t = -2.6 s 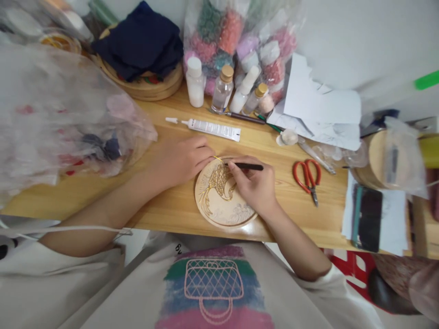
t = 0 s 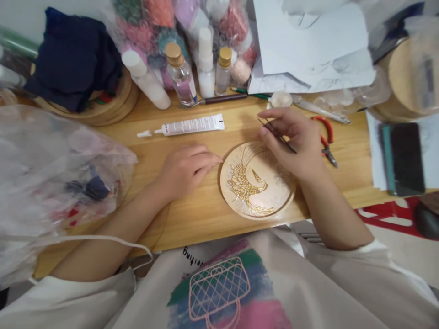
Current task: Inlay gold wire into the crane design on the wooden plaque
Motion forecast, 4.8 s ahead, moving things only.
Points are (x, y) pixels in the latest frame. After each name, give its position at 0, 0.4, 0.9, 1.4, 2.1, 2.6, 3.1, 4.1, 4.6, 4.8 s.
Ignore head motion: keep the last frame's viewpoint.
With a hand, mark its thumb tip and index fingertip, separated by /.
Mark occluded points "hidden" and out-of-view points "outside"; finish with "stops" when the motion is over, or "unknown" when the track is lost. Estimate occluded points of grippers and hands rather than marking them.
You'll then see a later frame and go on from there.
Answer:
black tweezers: (278, 136) (280, 135) (281, 135) (281, 136) (281, 137) (279, 138) (282, 162) (259, 174) (257, 177) (257, 178)
left hand: (217, 161)/(221, 163) (218, 162)/(223, 166) (216, 164)/(224, 169) (216, 163)/(224, 169) (220, 165)/(224, 167) (217, 165)/(224, 169) (216, 163)/(223, 167) (217, 163)/(223, 165) (219, 170)/(220, 170) (217, 171)/(219, 172)
right hand: (259, 131)/(257, 120) (258, 132)/(261, 119) (257, 132)/(259, 121) (254, 134)/(258, 121) (255, 133)/(255, 122) (254, 136)/(256, 124) (251, 165)/(247, 157) (238, 171)/(235, 172) stops

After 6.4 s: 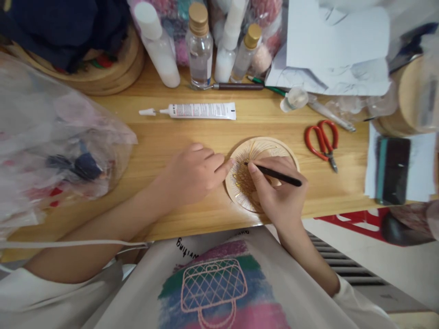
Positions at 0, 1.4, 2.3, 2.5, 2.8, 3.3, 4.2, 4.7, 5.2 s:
round wooden plaque with crane design: (262, 176) (262, 176) (262, 176) (262, 176) (262, 176) (262, 176) (260, 178) (234, 187) (236, 188)
black tweezers: (273, 173) (269, 170) (268, 167) (267, 166) (266, 166) (267, 164) (299, 154) (293, 201) (284, 148)
left hand: (225, 166)/(227, 165) (222, 165)/(226, 163) (224, 165)/(228, 163) (224, 165)/(228, 161) (224, 164)/(228, 162) (227, 178)/(236, 171) (225, 182)/(238, 172) (222, 162)/(232, 156) (227, 165)/(234, 160)
right hand: (250, 165)/(247, 167) (246, 168)/(242, 166) (245, 164)/(239, 164) (244, 165)/(238, 164) (244, 163)/(238, 164) (245, 161)/(241, 164) (275, 152)/(272, 149) (274, 191)/(271, 188) (259, 144)/(256, 145)

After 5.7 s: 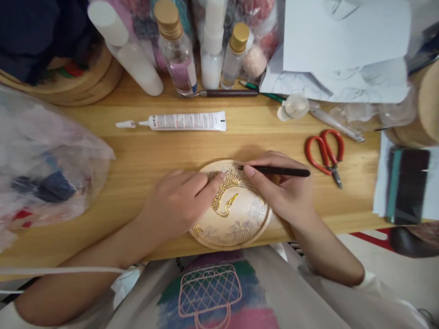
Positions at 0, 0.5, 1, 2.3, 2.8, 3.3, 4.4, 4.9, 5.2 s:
black tweezers: (274, 170) (269, 176) (266, 183) (265, 182) (263, 182) (261, 184) (260, 186) (264, 181) (262, 181)
right hand: (243, 167)/(243, 169) (238, 173)/(236, 174) (238, 177)/(232, 177) (238, 176)/(233, 176) (236, 179)/(232, 177) (235, 180)/(233, 177) (234, 181)/(232, 178) (237, 176)/(233, 173) (236, 176)/(230, 175)

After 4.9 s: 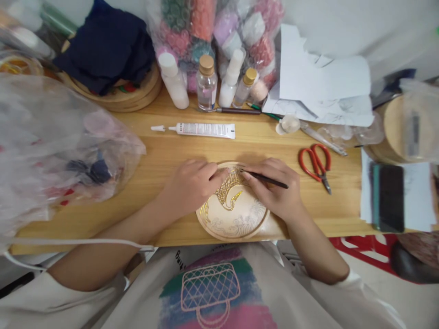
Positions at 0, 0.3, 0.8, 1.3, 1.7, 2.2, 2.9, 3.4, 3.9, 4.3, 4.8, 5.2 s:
black tweezers: (265, 178) (263, 178) (262, 180) (261, 180) (261, 177) (262, 176) (358, 160) hidden hidden hidden hidden hidden
thin gold wire: (232, 169) (232, 170) (231, 170) (231, 171) (236, 175) (237, 176) (268, 193) hidden hidden hidden hidden hidden
left hand: (223, 175)/(225, 172) (221, 174)/(224, 171) (221, 175)/(225, 172) (219, 179)/(226, 173) (224, 186)/(231, 188) (222, 186)/(230, 187) (251, 195)/(263, 201) unknown
right hand: (244, 173)/(240, 171) (242, 174)/(237, 172) (243, 175)/(238, 173) (242, 173)/(238, 175) (242, 172)/(239, 175) (245, 171)/(239, 173) (352, 159)/(317, 156) unknown

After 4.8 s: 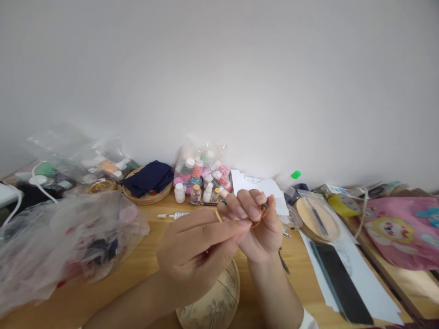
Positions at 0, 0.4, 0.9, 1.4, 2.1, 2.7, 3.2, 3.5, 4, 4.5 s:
black tweezers: (247, 204) (258, 204) (259, 204) (260, 210) (268, 212) (270, 214) (269, 213) (270, 212) (258, 200) (250, 201)
thin gold wire: (258, 221) (259, 222) (257, 223) (239, 219) (235, 210) (235, 210) (234, 210) (233, 209) (230, 204) (234, 213)
left hand: (243, 228)/(254, 232) (244, 230)/(253, 231) (238, 226)/(250, 231) (241, 222)/(241, 231) (236, 218)/(243, 227) (232, 215)/(240, 229) (232, 215)/(236, 235) (232, 214)/(230, 240) (223, 204)/(228, 222) (228, 216)/(224, 241)
right hand: (273, 193)/(263, 206) (273, 194)/(255, 213) (275, 198)/(265, 208) (257, 208)/(248, 208) (260, 211)/(251, 205) (257, 210)/(249, 205) (257, 209)/(250, 205) (255, 209)/(248, 203) (245, 198)/(241, 197) (246, 204)/(237, 207)

